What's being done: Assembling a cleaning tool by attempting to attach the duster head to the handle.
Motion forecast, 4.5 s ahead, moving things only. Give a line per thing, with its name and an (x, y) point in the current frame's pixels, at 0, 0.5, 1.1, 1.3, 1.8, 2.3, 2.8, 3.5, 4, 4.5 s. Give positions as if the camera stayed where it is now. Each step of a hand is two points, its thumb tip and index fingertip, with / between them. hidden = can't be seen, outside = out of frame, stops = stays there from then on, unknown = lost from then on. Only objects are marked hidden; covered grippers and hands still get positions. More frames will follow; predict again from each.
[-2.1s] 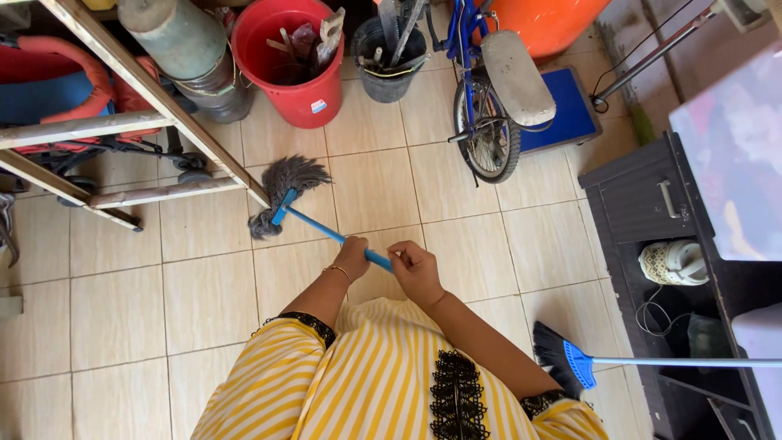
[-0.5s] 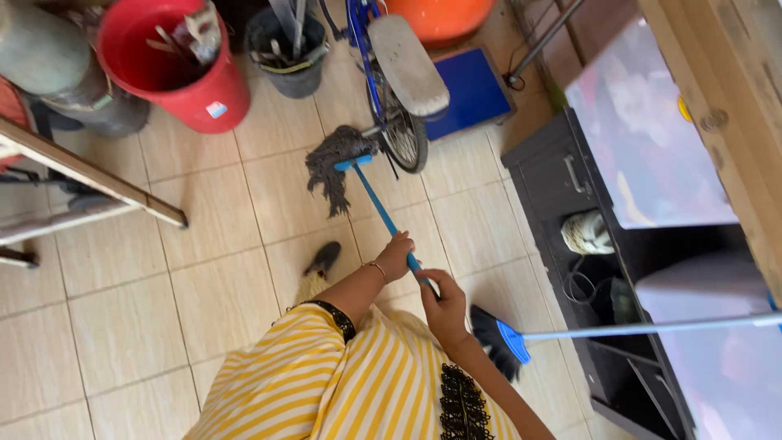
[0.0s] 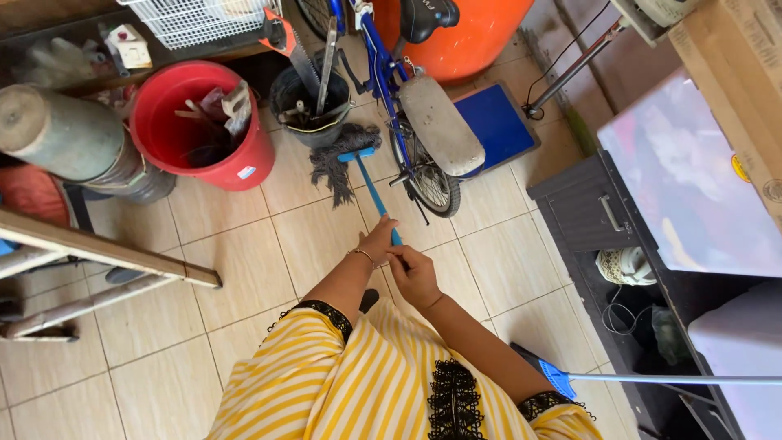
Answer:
grey string mop with blue handle: (367, 178) (358, 157) (445, 266) (527, 347) (545, 367) (480, 263) (463, 245) (518, 332) (596, 420) (518, 328)
left hand: (398, 245)/(397, 223) (394, 227)/(399, 211) (491, 317)/(495, 316) (568, 409)/(558, 403) (572, 418)/(565, 419) (506, 292)/(491, 294) (493, 257)/(490, 248) (527, 370)/(523, 365) outside (534, 365)/(528, 366)
right hand: (390, 255)/(388, 252) (403, 233)/(402, 228) (575, 357)/(573, 350) outside outside (550, 317)/(552, 313) (531, 250)/(533, 249) (634, 438)/(634, 433) outside (654, 418)/(652, 416)

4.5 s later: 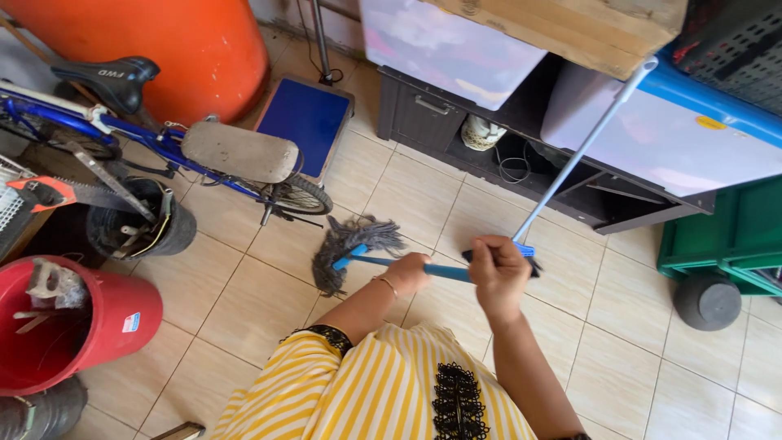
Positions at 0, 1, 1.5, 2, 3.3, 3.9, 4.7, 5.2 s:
grey string mop with blue handle: (376, 260) (336, 250) (452, 262) (432, 265) (318, 259) (465, 265) (307, 269) (256, 277)
left hand: (430, 271)/(430, 275) (383, 262)/(378, 265) (501, 281)/(498, 281) (475, 289)/(472, 288) (383, 265)/(370, 270) (501, 288)/(501, 287) (376, 264)/(376, 267) (327, 270)/(324, 273)
right hand: (477, 244)/(475, 244) (394, 259)/(394, 260) (567, 270)/(564, 265) (528, 260)/(530, 259) (393, 264)/(392, 262) (532, 269)/(534, 265) (402, 225)/(400, 223) (330, 263)/(329, 261)

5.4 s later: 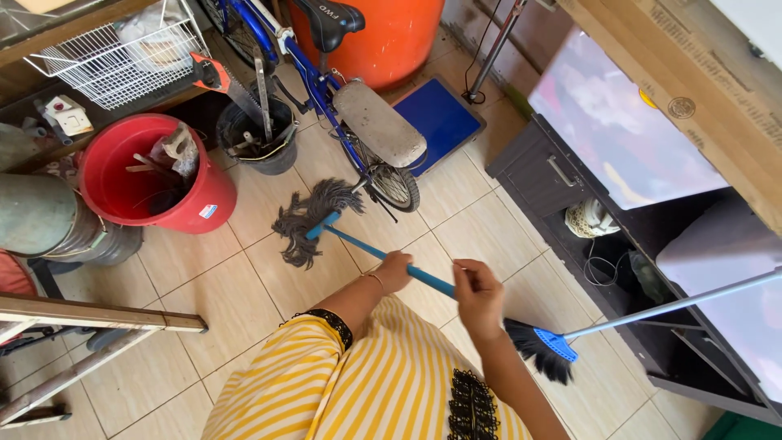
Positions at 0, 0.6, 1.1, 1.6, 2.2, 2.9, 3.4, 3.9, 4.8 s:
grey string mop with blue handle: (354, 242) (487, 314) (456, 303) (339, 242) (337, 243) (509, 317) (461, 290) (365, 228) (469, 296)
left hand: (417, 267)/(408, 269) (532, 346)/(526, 344) (508, 337)/(505, 338) (400, 257)/(392, 263) (398, 270)/(394, 268) (534, 352)/(528, 352) (503, 326)/(498, 331) (415, 250)/(404, 256) (509, 332)/(504, 330)
right hand: (455, 269)/(456, 265) (581, 335)/(583, 330) (600, 335)/(600, 331) (421, 243)/(422, 241) (429, 267)/(430, 264) (590, 338)/(592, 333) (598, 318)/(598, 314) (439, 235)/(441, 234) (597, 343)/(599, 339)

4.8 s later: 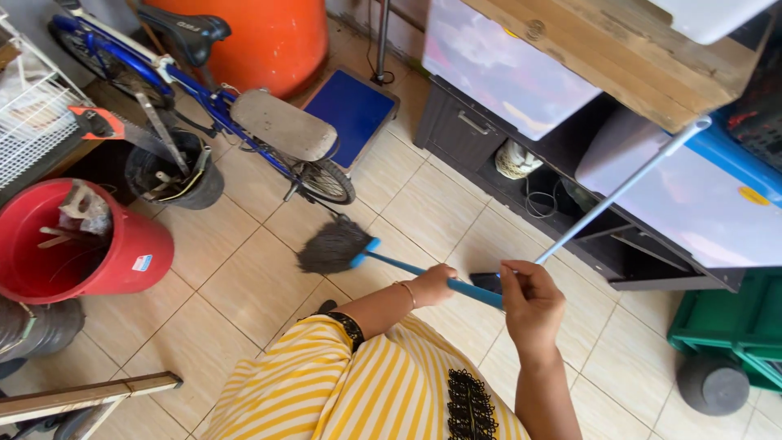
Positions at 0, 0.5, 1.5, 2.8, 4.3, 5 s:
grey string mop with blue handle: (398, 264) (450, 277) (329, 221) (464, 310) (319, 277) (466, 284)
left hand: (455, 286)/(450, 286) (494, 311)/(491, 315) (379, 248)/(374, 249) (509, 346)/(504, 346) (385, 276)/(383, 280) (513, 323)/(508, 321)
right hand: (503, 271)/(504, 266) (546, 297)/(547, 291) (375, 249)/(375, 245) (568, 329)/(568, 324) (413, 261)/(413, 259) (564, 310)/(564, 305)

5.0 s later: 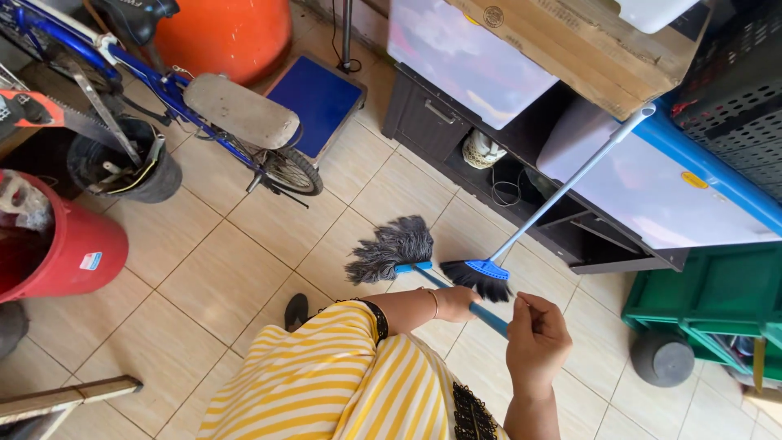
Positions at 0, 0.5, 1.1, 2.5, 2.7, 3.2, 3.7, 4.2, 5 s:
grey string mop with blue handle: (430, 277) (331, 253) (256, 217) (402, 281) (362, 258) (309, 215) (338, 233) (449, 277) (332, 239)
left hand: (478, 315)/(473, 313) (395, 276)/(392, 278) (317, 228)/(306, 236) (441, 321)/(437, 322) (403, 298)/(402, 299) (350, 247)/(342, 251) (382, 275)/(371, 270) (474, 317)/(470, 317) (382, 278)/(379, 279)
right hand: (520, 302)/(520, 297) (438, 243)/(437, 240) (290, 212)/(289, 207) (487, 303)/(488, 299) (450, 285)/(450, 281) (340, 252)/(340, 248) (397, 281)/(397, 278) (496, 313)/(503, 308) (419, 270)/(420, 266)

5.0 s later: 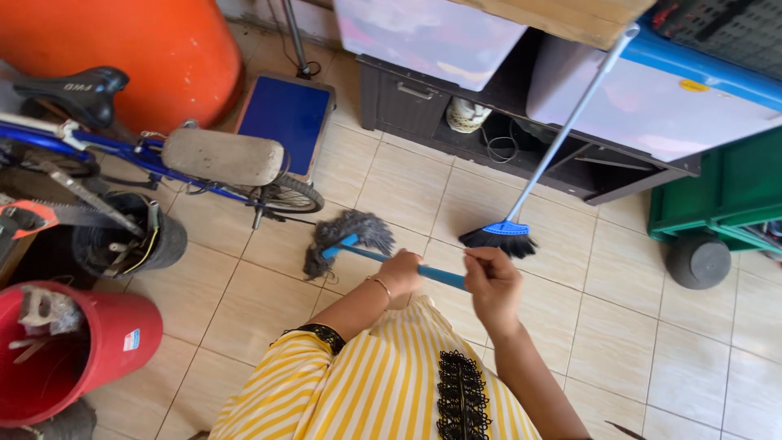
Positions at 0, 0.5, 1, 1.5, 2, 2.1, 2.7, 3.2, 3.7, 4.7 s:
grey string mop with blue handle: (367, 253) (317, 244) (363, 257) (469, 268) (397, 284) (371, 287) (293, 303) (338, 301) (426, 304) (308, 408)
left hand: (425, 273)/(422, 273) (366, 242)/(360, 249) (418, 274)/(409, 265) (513, 272)/(507, 276) (459, 276)/(459, 277) (433, 275)/(430, 277) (349, 269)/(350, 275) (387, 276)/(382, 280) (477, 285)/(473, 270) (384, 355)/(380, 356)
right hand: (471, 258)/(471, 254) (367, 254)/(364, 252) (447, 274)/(445, 271) (574, 258)/(572, 255) (522, 238)/(519, 235) (480, 237)/(477, 235) (305, 278)/(300, 277) (397, 281)/(393, 280) (552, 288)/(546, 282) (407, 360)/(403, 346)

